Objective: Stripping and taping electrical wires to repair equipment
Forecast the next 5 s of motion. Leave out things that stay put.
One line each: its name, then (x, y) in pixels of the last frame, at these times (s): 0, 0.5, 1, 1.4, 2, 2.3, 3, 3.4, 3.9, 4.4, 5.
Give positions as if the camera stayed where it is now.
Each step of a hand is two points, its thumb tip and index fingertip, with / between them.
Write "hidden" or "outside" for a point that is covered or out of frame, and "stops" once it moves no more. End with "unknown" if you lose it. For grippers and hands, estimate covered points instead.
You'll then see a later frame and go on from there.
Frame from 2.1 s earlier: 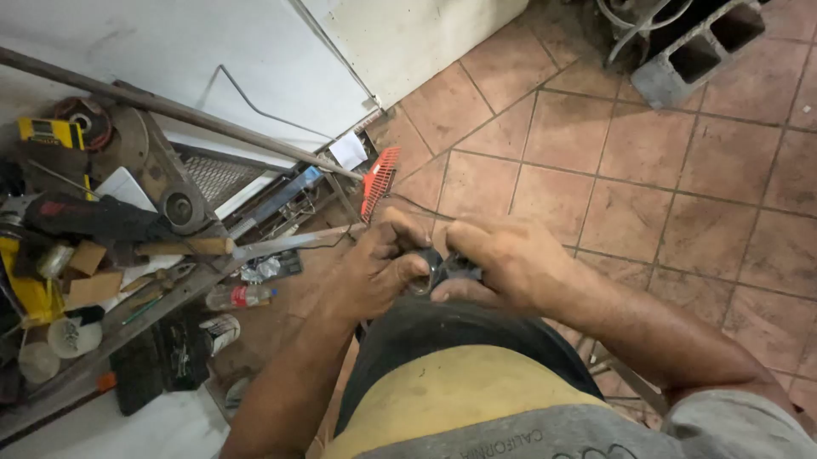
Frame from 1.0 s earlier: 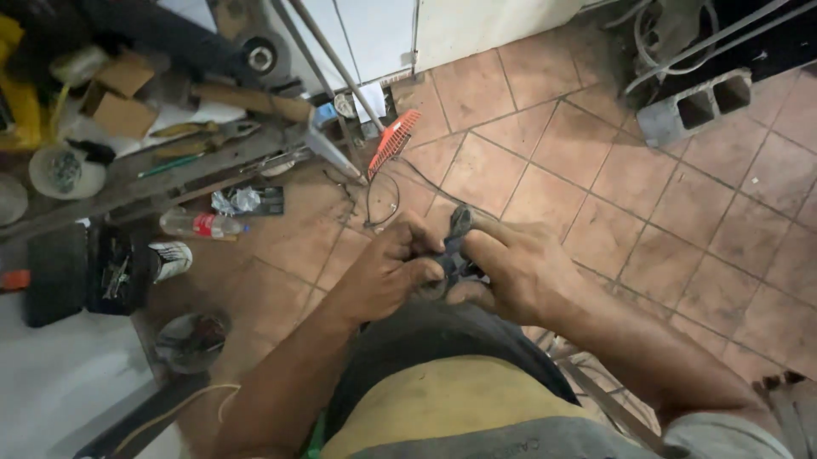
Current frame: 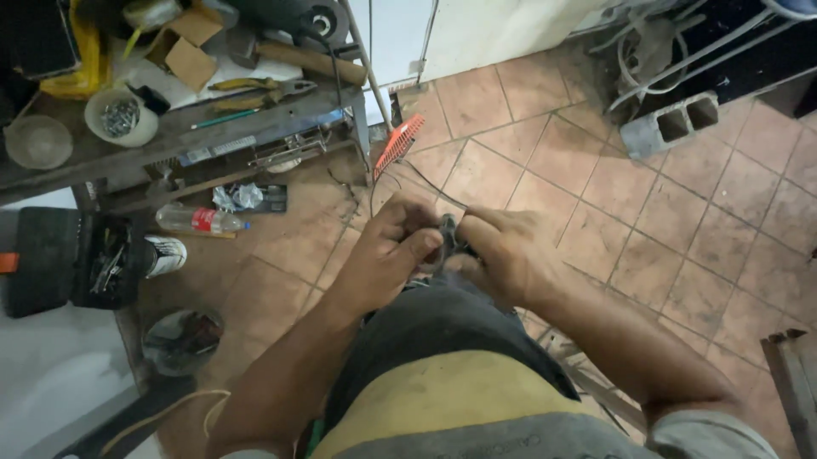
black electrical tape roll: (440, 245) (456, 256) (433, 230) (397, 195) (344, 142) (338, 128) (388, 123) (539, 161) (559, 188) (531, 175) (304, 185)
red utility knife: hidden hidden hidden hidden hidden hidden hidden (592, 184) (595, 179) (569, 175) (507, 69)
strip of black electrical tape: hidden hidden hidden hidden hidden hidden hidden hidden hidden (552, 220) (342, 211)
left hand: (437, 224)/(439, 222) (440, 252)/(448, 231) (430, 228)/(423, 230) (395, 189)/(392, 194) (341, 149)/(345, 157) (333, 144)/(341, 146) (404, 128)/(404, 125) (561, 194)/(545, 175) (586, 214)/(565, 208) (572, 203)/(552, 186) (315, 218)/(321, 198)
right hand: (447, 270)/(466, 245) (472, 229)/(461, 242) (453, 253)/(453, 247) (453, 284)/(455, 263) (436, 318)/(434, 295) (443, 333)/(431, 308) (512, 293)/(488, 273) (599, 190)/(588, 174) (611, 196)/(612, 184) (589, 182)/(576, 180) (457, 41)/(457, 2)

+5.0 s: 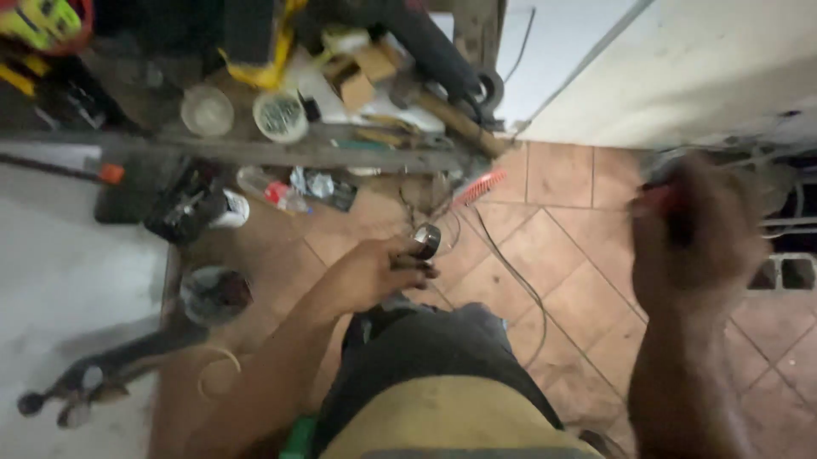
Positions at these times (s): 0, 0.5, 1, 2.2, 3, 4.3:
black electrical tape roll: (426, 240) (335, 167) (367, 37) hidden hidden (356, 19)
red utility knife: (664, 201) (343, 55) stops
strip of black electrical tape: (463, 287) (337, 230) (343, 173) (567, 186) (476, 181) (487, 183)
black power cord with exposed wires: hidden hidden hidden hidden (478, 188) (472, 159)
left hand: (429, 276)/(435, 255) (345, 217)/(350, 171) (344, 158)/(330, 100) (455, 192)/(452, 180) (472, 195)/(461, 199) (466, 181)/(470, 193)
right hand: (649, 186)/(672, 161) (323, 60)/(314, 26) (360, 65)/(362, 5) (575, 180)/(577, 179) (487, 182)/(489, 181) (507, 185)/(499, 178)

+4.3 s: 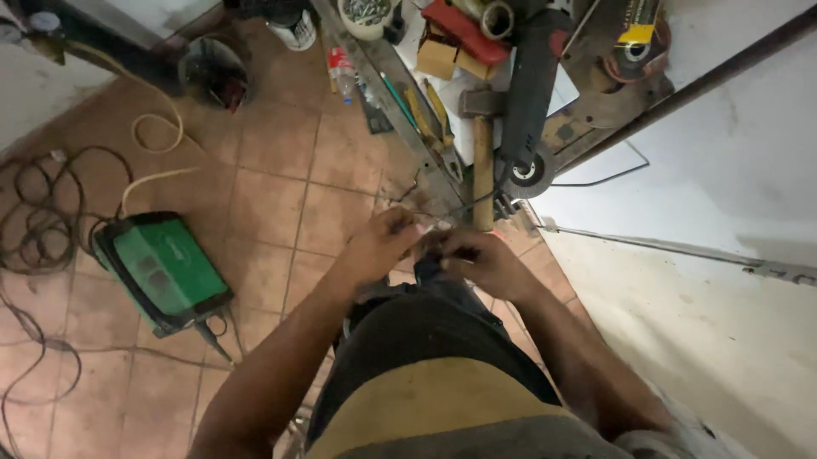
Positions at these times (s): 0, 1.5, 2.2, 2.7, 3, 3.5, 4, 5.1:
strip of black electrical tape: (431, 245) (462, 247) (448, 223) (448, 224) (447, 220) (447, 224) (454, 223) (460, 228)
black power cord with exposed wires: (440, 218) (455, 224) (436, 218) (438, 217) (438, 213) (443, 215) (448, 214) (456, 212)
left hand: (420, 225)/(415, 237) (446, 233)/(450, 219) (430, 208)/(418, 238) (432, 210)/(420, 221) (432, 212)/(417, 203) (428, 208)/(428, 197) (438, 226)/(445, 188) (457, 231)/(462, 214)
right hand: (442, 263)/(443, 252) (453, 233)/(452, 236) (444, 232)/(438, 208) (448, 230)/(444, 205) (450, 224)/(447, 214) (460, 224)/(452, 221) (470, 216)/(458, 220) (469, 211)/(451, 218)

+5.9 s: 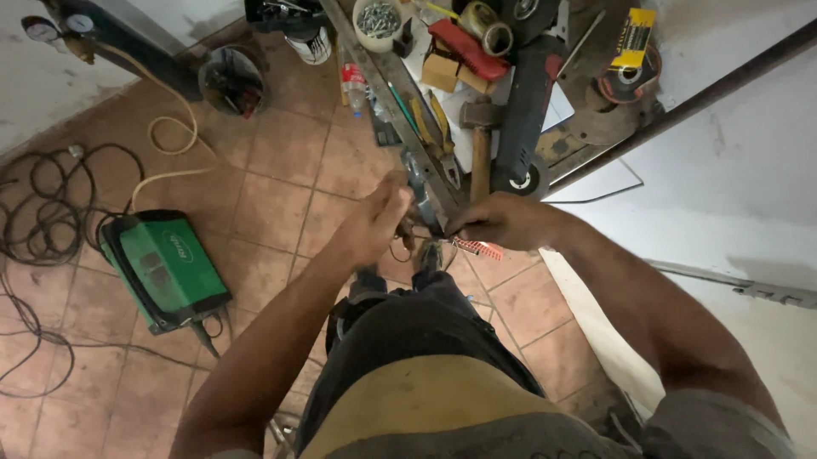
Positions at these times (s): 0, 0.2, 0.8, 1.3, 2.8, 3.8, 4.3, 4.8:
strip of black electrical tape: (426, 214) (435, 224) (444, 233) (450, 243) (418, 189) (437, 202) (443, 213) (456, 227)
black power cord with exposed wires: (442, 233) (441, 234) (450, 227) (454, 231) (435, 218) (441, 218) (447, 215) (461, 216)
left hand: (405, 194)/(396, 177) (412, 218)/(413, 177) (442, 241)/(457, 196) (441, 235)/(450, 230) (428, 194)/(417, 180) (444, 201)/(426, 195) (437, 208)/(432, 202) (464, 215)/(475, 186)
right hand: (461, 238)/(446, 237) (461, 238)/(450, 240) (464, 225)/(452, 228) (463, 226)/(453, 230) (455, 224)/(446, 209) (454, 226)/(444, 215) (466, 218)/(458, 204) (473, 218)/(458, 213)

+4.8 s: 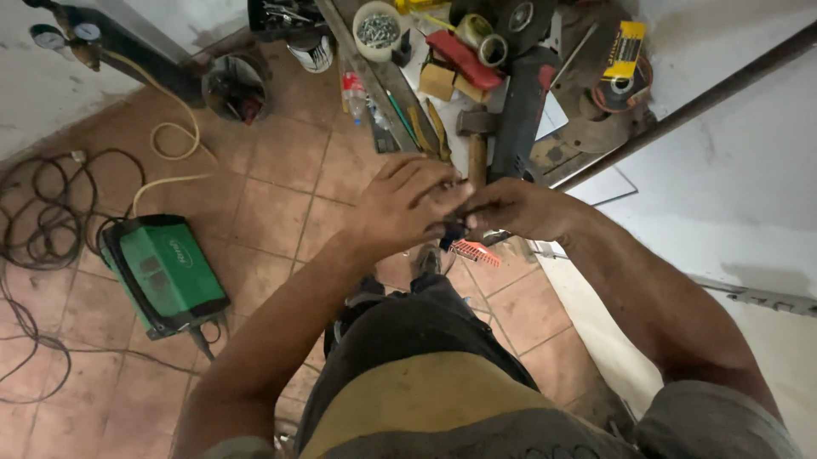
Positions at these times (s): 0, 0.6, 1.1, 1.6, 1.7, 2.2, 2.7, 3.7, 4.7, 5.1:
strip of black electrical tape: (452, 231) (438, 234) (447, 242) (455, 242) (444, 233) (436, 229) (437, 230) (458, 228) (441, 215) (440, 226)
black power cord with exposed wires: (457, 221) (446, 232) (455, 232) (458, 228) (454, 230) (435, 234) (450, 230) (462, 220) (445, 219) (445, 221)
left hand: (460, 219)/(471, 191) (441, 223)/(436, 233) (434, 227)/(446, 208) (447, 232)/(461, 214) (437, 223)/(451, 215) (434, 237)/(418, 249) (418, 215)/(436, 203) (454, 220)/(464, 209) (439, 209)/(434, 229) (431, 201)/(422, 196)
right hand: (470, 222)/(455, 218) (452, 244)/(455, 229) (461, 238)/(449, 231) (465, 229)/(447, 227) (454, 238)/(441, 234) (441, 248)/(437, 233) (463, 219)/(452, 221) (471, 219)/(460, 212) (454, 232)/(455, 215) (456, 229)/(465, 216)

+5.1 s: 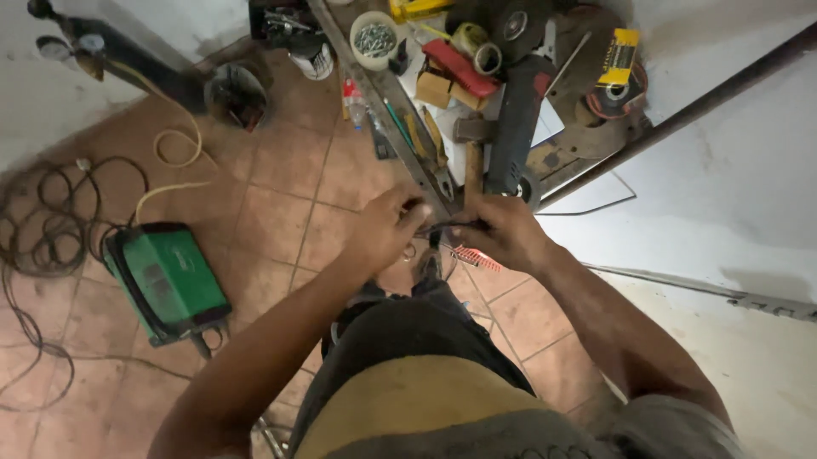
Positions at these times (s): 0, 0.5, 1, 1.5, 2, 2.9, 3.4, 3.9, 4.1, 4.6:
strip of black electrical tape: (437, 231) (438, 233) (428, 229) (419, 225) (421, 217) (424, 202) (422, 215) (420, 224) (425, 217) (419, 215)
black power cord with exposed wires: (442, 226) (441, 229) (427, 221) (425, 216) (420, 218) (424, 205) (423, 215) (421, 223) (426, 217) (421, 215)
left hand: (428, 206)/(419, 201) (427, 227)/(422, 242) (422, 221)/(422, 229) (412, 223)/(411, 213) (410, 219)/(413, 228) (416, 223)/(408, 204) (406, 215)/(415, 216) (411, 223)/(420, 232) (417, 228)/(415, 228) (415, 215)/(408, 223)
right hand: (452, 234)/(461, 220) (444, 237)/(449, 225) (436, 231)/(424, 222) (442, 202)/(425, 164) (428, 228)/(422, 231) (430, 188)/(441, 207) (441, 226)/(431, 204) (434, 236)/(426, 233) (426, 217)/(433, 226) (427, 213)/(434, 197)

